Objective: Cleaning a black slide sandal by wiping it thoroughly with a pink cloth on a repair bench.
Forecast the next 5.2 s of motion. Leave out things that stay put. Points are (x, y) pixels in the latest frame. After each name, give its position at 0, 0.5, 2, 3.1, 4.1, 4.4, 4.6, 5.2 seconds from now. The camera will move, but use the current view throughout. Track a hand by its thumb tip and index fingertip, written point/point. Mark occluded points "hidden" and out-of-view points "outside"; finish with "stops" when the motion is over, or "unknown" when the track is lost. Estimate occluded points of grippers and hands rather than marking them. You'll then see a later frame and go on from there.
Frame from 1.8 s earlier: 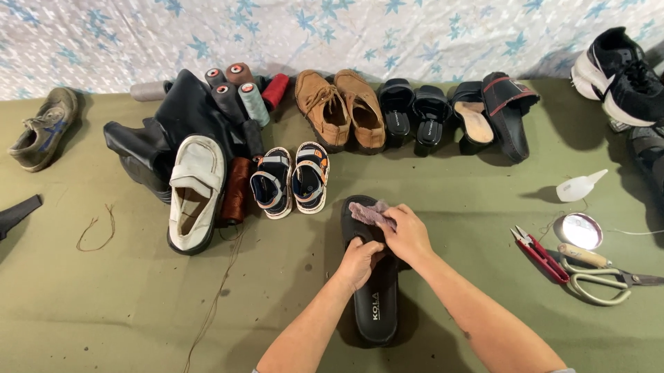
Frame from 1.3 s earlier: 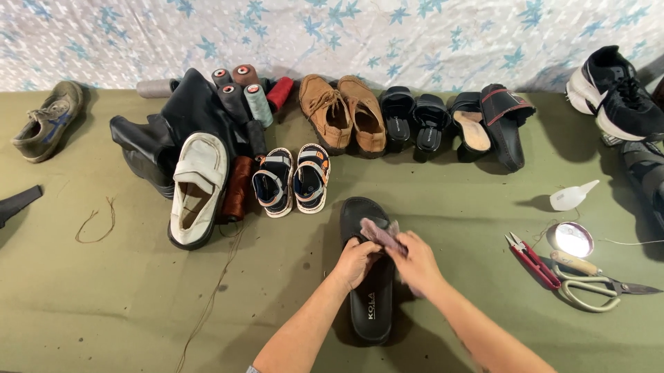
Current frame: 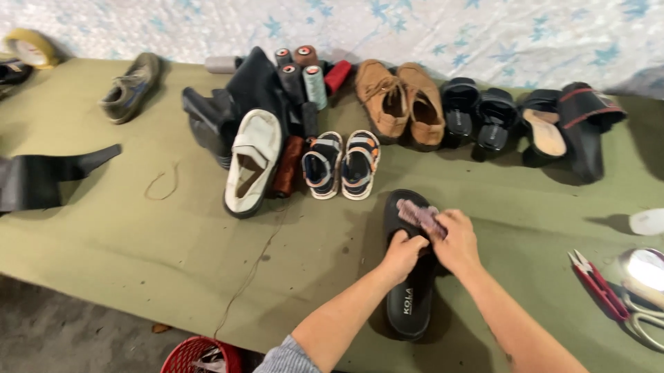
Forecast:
black KOLA slide sandal: (411, 265) (415, 271) (398, 248) (393, 240) (389, 237) (386, 238) (385, 238) (400, 237)
pink cloth: (420, 217) (447, 226) (452, 233) (451, 219) (462, 257) stops
left hand: (430, 242)/(427, 242) (443, 250)/(443, 246) (448, 269)/(431, 274) (440, 258)/(435, 245) (404, 196)/(405, 207) (396, 267)/(385, 238) (396, 293)/(378, 247) (405, 299)/(389, 259)
right hand: (427, 229)/(434, 221) (450, 237)/(458, 239) (466, 249)/(458, 223) (475, 244)/(462, 212) (467, 262)/(468, 250) (469, 265)/(469, 252) (470, 264)/(470, 248) (476, 260)/(471, 243)

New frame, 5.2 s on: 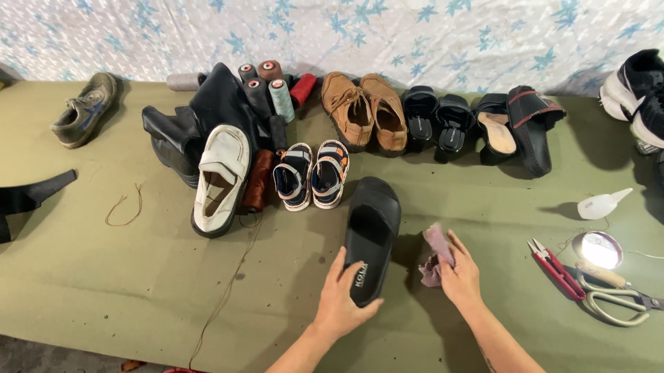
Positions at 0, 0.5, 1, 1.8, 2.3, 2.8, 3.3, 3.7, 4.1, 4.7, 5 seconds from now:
black KOLA slide sandal: (370, 241) (380, 248) (386, 246) (383, 242) (385, 241) (386, 240) (387, 239) stops
pink cloth: (436, 255) (404, 217) (379, 272) (378, 259) (386, 287) (373, 253) (373, 238) (385, 272) (382, 265) (394, 268) (376, 288)
left hand: (380, 302)/(361, 265) (395, 319)/(374, 265) (393, 317)/(373, 255) (391, 312)/(362, 253) (384, 311)/(361, 253) (391, 310)/(362, 254) (395, 309)/(363, 253) (393, 308)/(362, 254) (391, 304)/(362, 251) (373, 266)/(380, 264) (380, 269)/(379, 274)
right hand: (444, 258)/(439, 241) (410, 232)/(407, 215) (387, 288)/(374, 266) (384, 261)/(374, 253) (391, 295)/(388, 299) (386, 269)/(378, 260) (386, 237)/(377, 229) (392, 279)/(383, 281) (389, 278)/(389, 286) (409, 270)/(397, 264) (393, 293)/(384, 258)

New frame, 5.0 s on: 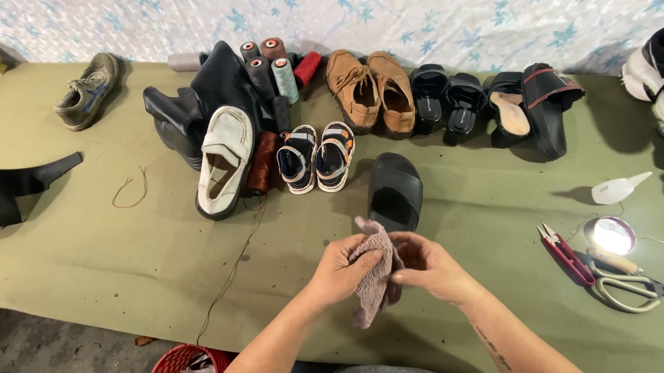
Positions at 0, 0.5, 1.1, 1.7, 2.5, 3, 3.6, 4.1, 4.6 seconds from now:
pink cloth: (376, 271) (375, 222) (385, 249) (369, 228) (368, 280) (369, 225) (371, 255) (379, 270) (372, 249)
left hand: (380, 252)/(379, 258) (341, 257)/(374, 249) (375, 268)/(381, 231) (406, 238)/(407, 214) (383, 299)/(388, 276) (406, 245)/(406, 212) (384, 273)/(392, 264) (388, 289)/(388, 283) (378, 261)/(383, 248)
right hand: (393, 277)/(384, 241) (378, 258)/(369, 251) (415, 211)/(418, 193) (389, 193)/(389, 176) (391, 194)/(389, 177) stops

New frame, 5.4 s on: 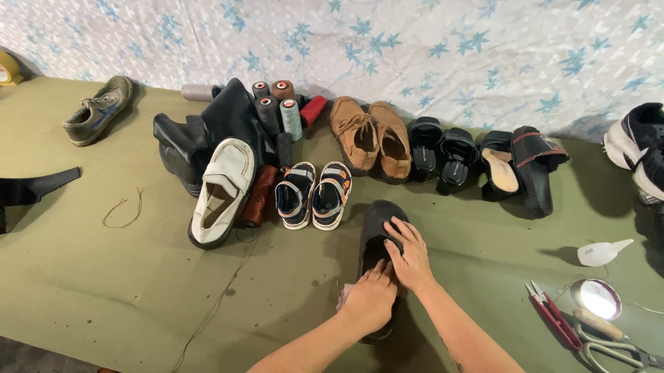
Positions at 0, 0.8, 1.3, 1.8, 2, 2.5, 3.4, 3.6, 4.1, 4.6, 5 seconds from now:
pink cloth: (349, 295) (343, 269) (362, 326) (376, 333) (356, 302) (362, 293) (381, 290) (392, 281) (383, 267) (389, 282) (391, 270)
left hand: (385, 296)/(395, 275) (365, 277)/(375, 276) (367, 339)/(375, 327) (379, 320)/(370, 326) (342, 279)/(343, 292) (331, 268)/(329, 255) (357, 303)/(347, 275) (373, 331)/(358, 283) (384, 339)/(360, 282) (386, 351)/(360, 289) (388, 349)/(363, 288)
right hand: (388, 241)/(386, 224) (389, 241)/(386, 225) (388, 242)/(387, 226) (388, 242)/(387, 225) (387, 250)/(393, 232) (382, 298)/(381, 301) (390, 297)/(390, 280) (378, 310)/(376, 292) (372, 265)/(367, 250) (380, 295)/(374, 276) (377, 265)/(372, 247)

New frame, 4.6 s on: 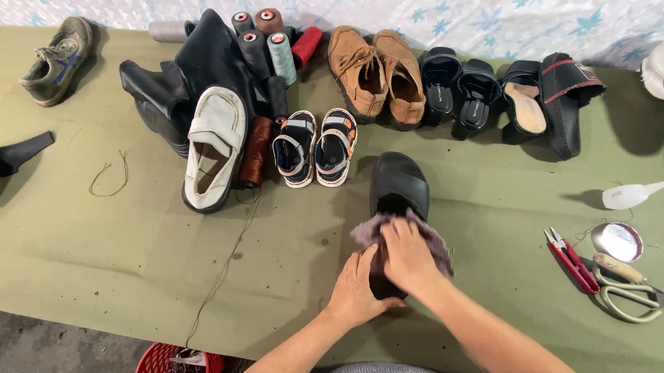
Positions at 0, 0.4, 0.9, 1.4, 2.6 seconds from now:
pink cloth: (403, 237) (404, 225) (405, 244) (401, 237) (406, 210)
left hand: (403, 306)/(373, 247) (404, 303)/(377, 245) (404, 301)/(372, 236) (401, 297)/(383, 253) (400, 288)/(386, 273)
right hand: (394, 251)/(387, 231) (389, 220)/(384, 201) (396, 261)/(387, 247) (400, 252)/(393, 248) (398, 214)/(399, 195)

